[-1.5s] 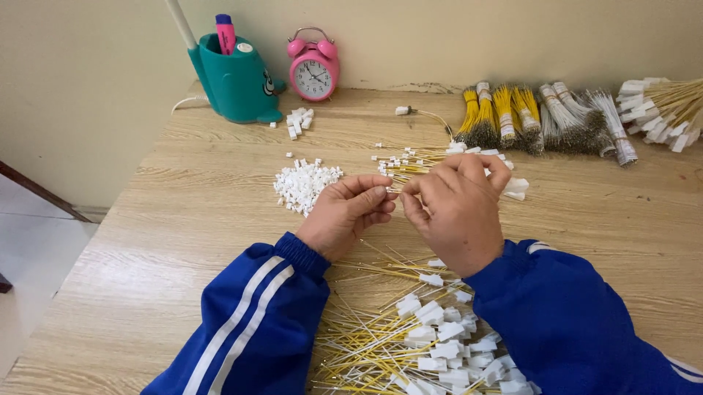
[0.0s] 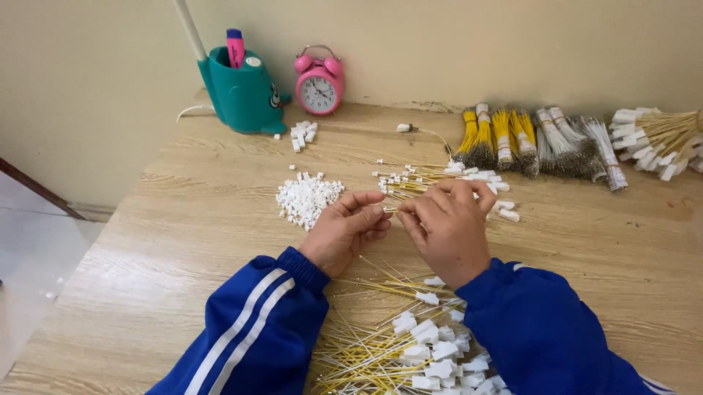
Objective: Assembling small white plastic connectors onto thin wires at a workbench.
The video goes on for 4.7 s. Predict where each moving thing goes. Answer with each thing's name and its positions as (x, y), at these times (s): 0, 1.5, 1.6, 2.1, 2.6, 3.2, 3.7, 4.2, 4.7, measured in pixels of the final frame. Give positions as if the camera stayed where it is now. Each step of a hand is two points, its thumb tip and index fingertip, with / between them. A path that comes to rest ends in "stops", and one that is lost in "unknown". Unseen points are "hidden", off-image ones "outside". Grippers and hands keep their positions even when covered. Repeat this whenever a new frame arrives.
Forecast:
yellow and white wire pair with plug: (417, 214) (417, 219) (418, 219) (417, 221) (414, 223) (428, 204) stops
left hand: (380, 209)/(381, 196) (380, 215)/(380, 197) (381, 215)/(381, 197) (380, 215)/(380, 198) (385, 217)/(383, 199) (374, 205)/(369, 190) (371, 206)/(368, 187) (374, 213)/(372, 190) (378, 213)/(376, 193)
right hand: (403, 208)/(403, 210) (403, 213)/(403, 217) (404, 211)/(404, 217) (405, 212)/(405, 219) (398, 213)/(403, 218) outside unknown

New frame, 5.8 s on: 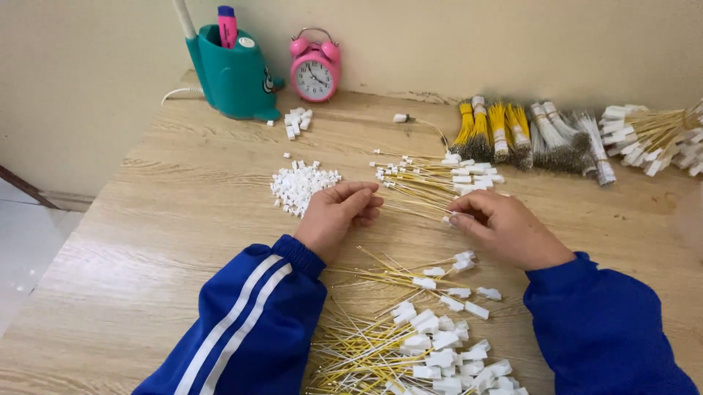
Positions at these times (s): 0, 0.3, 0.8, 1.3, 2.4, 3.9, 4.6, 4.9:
left hand: (371, 191)/(377, 186) (371, 196)/(373, 183) (368, 192)/(365, 179) (368, 192)/(369, 184) (367, 187)/(371, 174) (362, 201)/(360, 200) (383, 200)/(383, 189) (383, 202)/(384, 192)
right hand: (455, 217)/(452, 212) (457, 219)/(454, 213) (451, 218)/(447, 208) (457, 218)/(445, 222) (403, 210)/(402, 212) (402, 218)/(402, 216) (420, 204)/(416, 206) (422, 206)/(417, 209)

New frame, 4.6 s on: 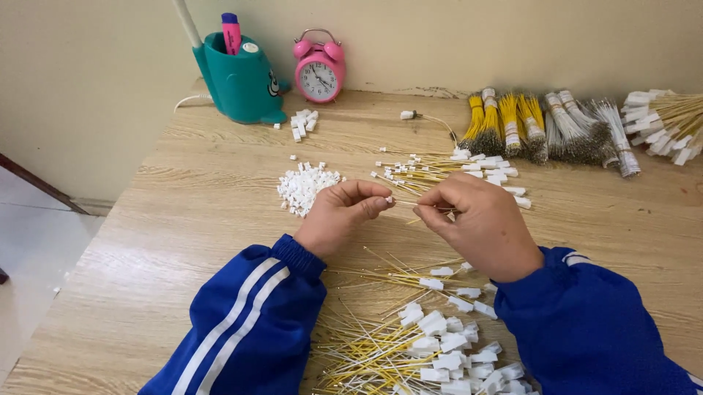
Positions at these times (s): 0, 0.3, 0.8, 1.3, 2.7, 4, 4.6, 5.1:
small white connector: (389, 200) (391, 202) (392, 204) (393, 205) (402, 206) (388, 197) stops
left hand: (388, 200)/(388, 189) (387, 203)/(388, 192) (390, 206)/(393, 196) (392, 205)/(394, 196) (398, 204)/(402, 199) (384, 195)/(388, 188) stops

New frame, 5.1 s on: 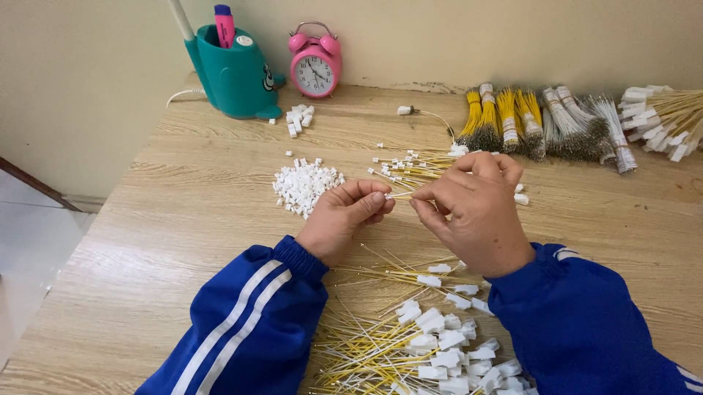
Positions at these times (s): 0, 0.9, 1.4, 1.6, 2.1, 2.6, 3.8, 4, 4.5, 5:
small white connector: (388, 196) (390, 198) (390, 200) (394, 200) (393, 198) (391, 199) (395, 201) (396, 203) (369, 170) (369, 170)
left hand: (384, 195)/(388, 187) (387, 197)/(390, 189) (388, 199)/(390, 191) (392, 201)/(394, 193) (390, 197)/(393, 189) (388, 198)/(392, 190) (393, 201)/(395, 193) (394, 201)/(396, 194) (378, 196)/(382, 188) (394, 210)/(403, 200)
right hand: (417, 196)/(415, 201) (418, 191)/(415, 202) (419, 193)/(414, 203) (422, 190)/(417, 199) (417, 193)/(414, 202) (415, 194)/(414, 203) (414, 195)/(412, 203) (411, 197)/(408, 202) (443, 272)/(438, 264) (472, 266)/(467, 252)

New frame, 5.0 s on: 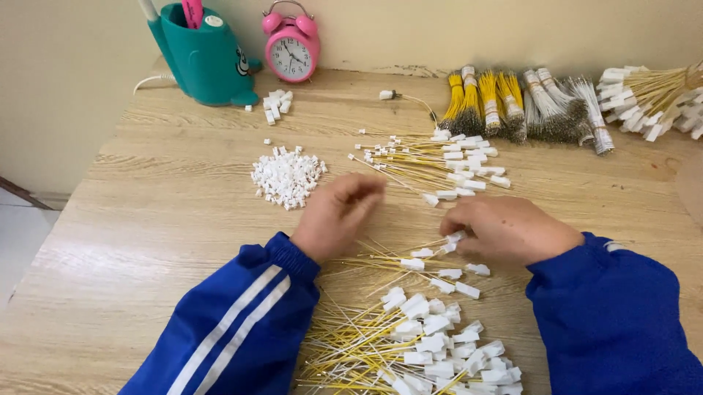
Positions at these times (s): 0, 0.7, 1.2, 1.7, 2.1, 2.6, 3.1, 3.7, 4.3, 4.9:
yellow and white wire pair with plug: (412, 250) (452, 221) (435, 189) (430, 191) (434, 191) (431, 190) (411, 197) (403, 194) (402, 197) (414, 179)
left hand: (377, 197)/(387, 187) (404, 279)/(406, 267) (383, 210)/(383, 171) (375, 193)/(381, 187) (370, 188)/(378, 180) (368, 189)/(371, 173) (377, 197)/(377, 172) (333, 163)/(330, 145) (328, 168)/(324, 165) (358, 166)/(359, 161)
right hand: (457, 250)/(452, 237) (497, 217)/(491, 209) (486, 202)/(484, 194) (477, 204)/(474, 197) (473, 205)/(473, 192) (475, 204)/(475, 195) (397, 202)/(396, 199) (390, 193)/(391, 198) (390, 202)/(390, 200) (410, 175)/(406, 179)

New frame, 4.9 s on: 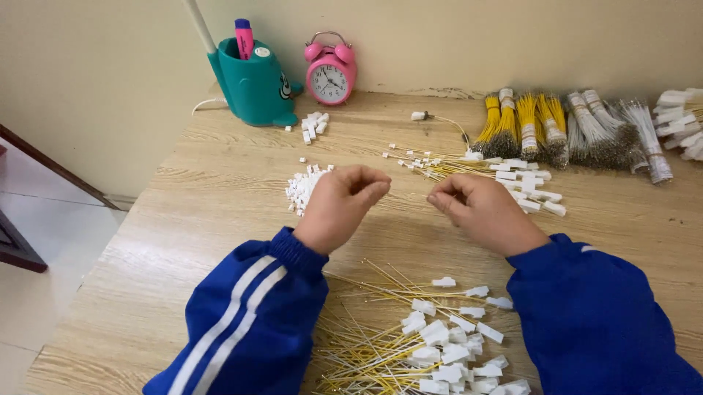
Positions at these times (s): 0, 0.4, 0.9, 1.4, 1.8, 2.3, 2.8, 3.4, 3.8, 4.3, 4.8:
yellow and white wire pair with plug: (442, 201) (430, 220) (431, 218) (434, 217) (436, 216) (435, 217) (435, 220) (433, 220) stops
small white connector: hidden (386, 200) (391, 204) (395, 205) (397, 206) stops
left hand: (385, 187)/(387, 181) (385, 201)/(391, 187) (388, 206)/(394, 194) (392, 207)/(396, 196) (394, 208)/(399, 199) (394, 209)/(399, 201) stops
right hand: (437, 198)/(433, 200) (419, 219)/(416, 219) (420, 216)/(419, 215) (422, 211)/(423, 215) (424, 211)/(423, 214) (421, 211)/(423, 218) (419, 212)/(419, 220) (412, 221)/(414, 221) (414, 214)/(422, 219) (419, 211)/(424, 219) (417, 209)/(420, 218)

